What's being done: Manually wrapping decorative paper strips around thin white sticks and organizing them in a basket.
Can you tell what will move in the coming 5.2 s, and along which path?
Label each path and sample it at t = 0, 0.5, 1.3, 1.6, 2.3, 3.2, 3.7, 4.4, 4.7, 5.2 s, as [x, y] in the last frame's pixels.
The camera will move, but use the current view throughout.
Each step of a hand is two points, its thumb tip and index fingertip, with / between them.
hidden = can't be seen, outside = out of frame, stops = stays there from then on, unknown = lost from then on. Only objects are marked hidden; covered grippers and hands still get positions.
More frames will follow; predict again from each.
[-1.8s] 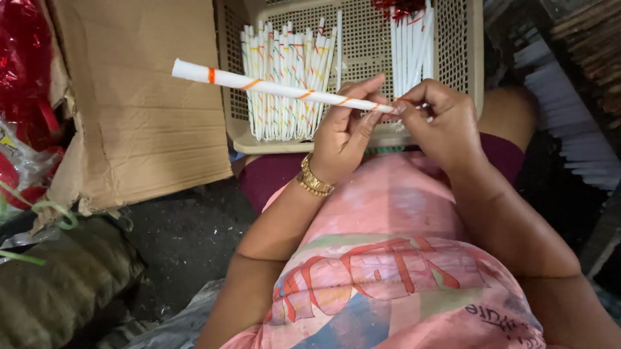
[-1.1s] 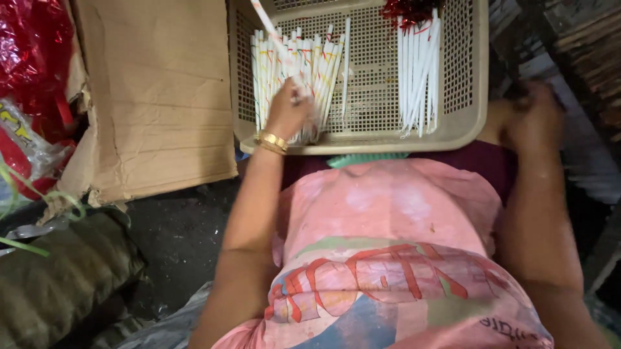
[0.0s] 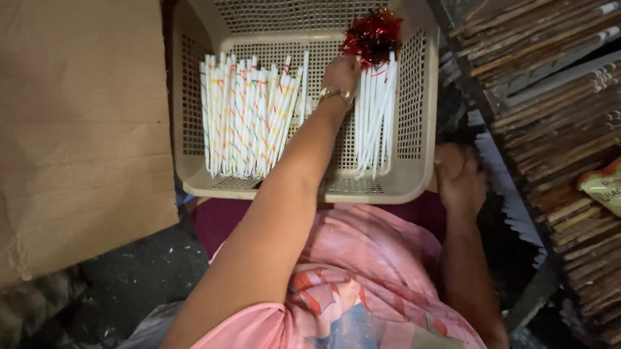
red foil strip: hidden hidden [369, 176] [389, 184] [417, 173] [341, 202] [326, 193] [348, 202] [346, 202] [357, 174]
tangled bundle of red foil: [372, 37] [368, 49] [317, 114] stops
left hand: [353, 66]/[357, 74] [353, 86]/[355, 88] [364, 170]/[370, 163] [316, 147]/[324, 144] [95, 116]/[96, 118] [319, 204]/[323, 195] [284, 163]/[290, 150] [335, 204]/[339, 202] [339, 205]/[350, 183] [238, 137]/[245, 133]
right hand: [440, 161]/[473, 147] [431, 158]/[430, 162] [375, 168]/[381, 156] [393, 175]/[396, 166] [429, 171]/[428, 163] [373, 206]/[359, 211] [341, 204]/[347, 197] [356, 206]/[358, 205] [354, 211]/[357, 213] [376, 187]/[378, 185]

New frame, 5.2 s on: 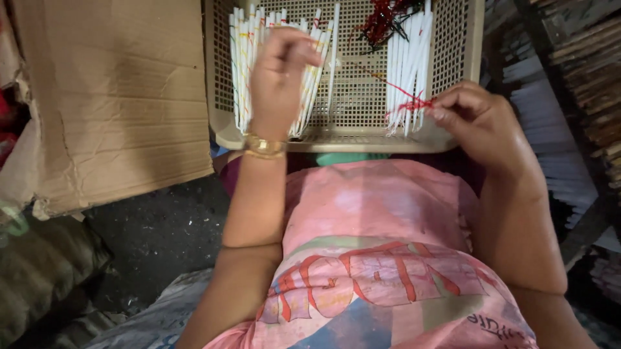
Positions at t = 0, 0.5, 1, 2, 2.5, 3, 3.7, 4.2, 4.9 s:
thin white stick: [334, 53] [334, 53] [334, 53] [334, 53] [334, 53] [334, 50] [341, 34] [363, 89] [390, 98]
red foil strip: [412, 101] [408, 99] [403, 96] [401, 111] [380, 107] [432, 102] [446, 101] [444, 88] [444, 86]
left hand: [305, 44]/[310, 42] [340, 88]/[339, 88] [393, 98]/[400, 99] [368, 108]/[366, 113] [375, 113]/[372, 116] [344, 77]/[341, 77] [344, 73]/[347, 56] [350, 86]/[363, 50] [392, 104]/[397, 72]
right hand: [433, 113]/[434, 111] [412, 117]/[419, 113] [392, 103]/[399, 108] [425, 108]/[420, 122] [386, 112]/[380, 116] [443, 102]/[442, 104] [458, 107]/[455, 106] [457, 84]/[460, 85] [410, 79]/[420, 79]

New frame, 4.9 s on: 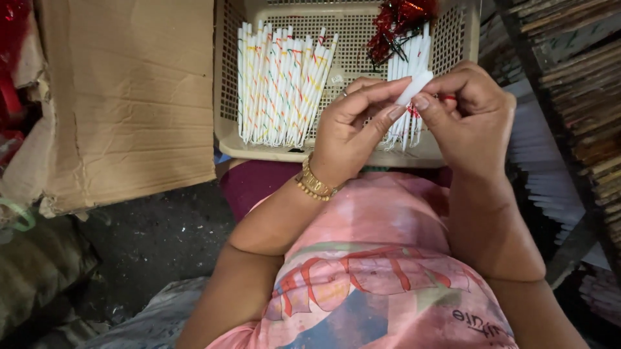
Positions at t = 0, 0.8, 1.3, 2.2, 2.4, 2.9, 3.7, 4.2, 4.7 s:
thin white stick: [400, 105] [382, 142] [395, 120] [367, 136] [358, 102] [376, 77] [378, 54] [375, 58] [331, 55]
red foil strip: [446, 98] [415, 112] [416, 106] [402, 92] [375, 80] [375, 51] [380, 59] [381, 74] [342, 64]
left hand: [398, 112]/[404, 83] [397, 120]/[403, 101] [413, 130]/[416, 89] [389, 104]/[398, 74] [361, 59]/[383, 37] [389, 106]/[381, 77] [380, 89]/[380, 59] [391, 106]/[389, 64] [381, 111]/[378, 58]
right hand: [415, 91]/[424, 91] [408, 112]/[421, 109] [418, 109]/[432, 104] [415, 94]/[413, 95] [400, 103]/[398, 109] [388, 108]/[390, 109] [392, 108]/[393, 112] [403, 106]/[406, 106] [416, 114]/[406, 104]

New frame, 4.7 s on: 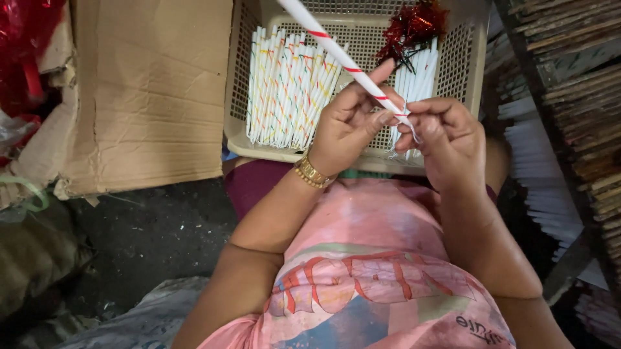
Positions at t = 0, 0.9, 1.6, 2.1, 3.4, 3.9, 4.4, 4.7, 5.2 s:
thin white stick: [344, 60] [300, 69] [303, 78] [326, 57] hidden hidden hidden hidden hidden
red foil strip: [354, 70] [307, 72] [317, 85] [326, 57] hidden hidden hidden hidden hidden
red foil strip: [418, 115] [418, 115] [418, 115] [418, 115] [402, 117] [375, 98] [399, 111] [415, 121] [501, 113]
left hand: [389, 116]/[389, 66] [397, 125]/[384, 65] [397, 117]/[403, 82] [382, 100]/[383, 68] [389, 114]/[388, 116] [304, 74]/[305, 75] [371, 131]/[375, 134] [406, 121]/[404, 122] [405, 129]/[401, 110]
right hand: [423, 121]/[413, 111] [405, 126]/[412, 126] [417, 115]/[414, 120] [469, 96]/[455, 87] [409, 125]/[403, 130] [446, 124]/[443, 134] [410, 121]/[390, 102] [411, 126]/[408, 127] [517, 119]/[508, 126]

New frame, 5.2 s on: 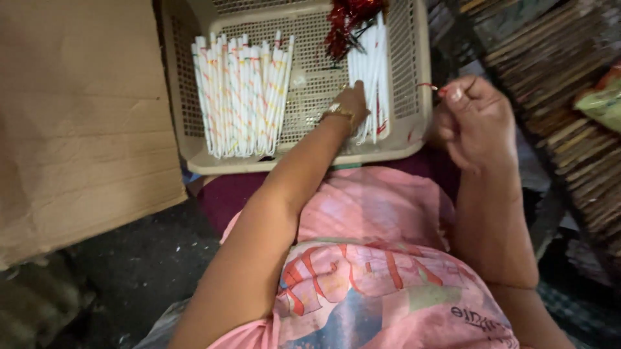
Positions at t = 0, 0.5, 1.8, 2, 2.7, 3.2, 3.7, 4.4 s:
thin white stick: hidden [352, 95] [355, 111] [345, 135] [353, 124] [342, 134] [314, 113] [326, 75]
red foil strip: [434, 88] [419, 108] [401, 101] [401, 104] [366, 107] [368, 90] [314, 103] [311, 53]
left hand: [367, 112]/[360, 93] [350, 121]/[349, 111] [359, 112]/[358, 81] [357, 114]/[358, 86] [369, 130]/[367, 91] [351, 102]/[362, 75] [292, 55]/[315, 39] [338, 90]/[329, 51]
right hand: [453, 91]/[449, 98] [488, 93]/[485, 96] [372, 88]/[381, 83] [368, 99]/[377, 92] [369, 106]/[385, 101] [389, 91]/[385, 95] [345, 114]/[347, 113] [345, 106]/[348, 111]

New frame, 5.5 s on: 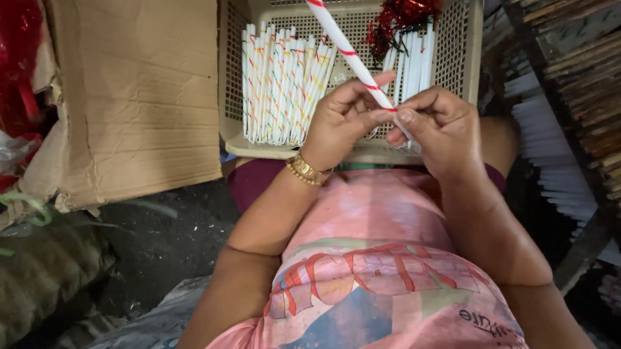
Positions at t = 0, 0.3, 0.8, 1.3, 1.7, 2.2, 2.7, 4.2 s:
thin white stick: [357, 66] [306, 65] [307, 85] [307, 82] [299, 92] [305, 50] hidden hidden
red foil strip: [349, 54] [316, 72] [307, 85] [307, 82] [299, 92] [305, 50] hidden hidden
red foil strip: [421, 127] [421, 127] [421, 127] [421, 127] [421, 127] [421, 127] [421, 127] [402, 72]
left hand: [389, 115]/[387, 80] [387, 114]/[383, 69] [387, 114]/[371, 59] [386, 110]/[367, 55] [389, 108]/[394, 75] [326, 89]/[326, 61] [395, 125]/[395, 123] [344, 43]/[343, 37]
right hand: [401, 110]/[403, 110] [396, 121]/[399, 114] [402, 119]/[403, 115] [398, 115]/[398, 110] [406, 103]/[404, 121] [435, 70]/[442, 59] [453, 86]/[447, 78] [448, 102]/[444, 111]

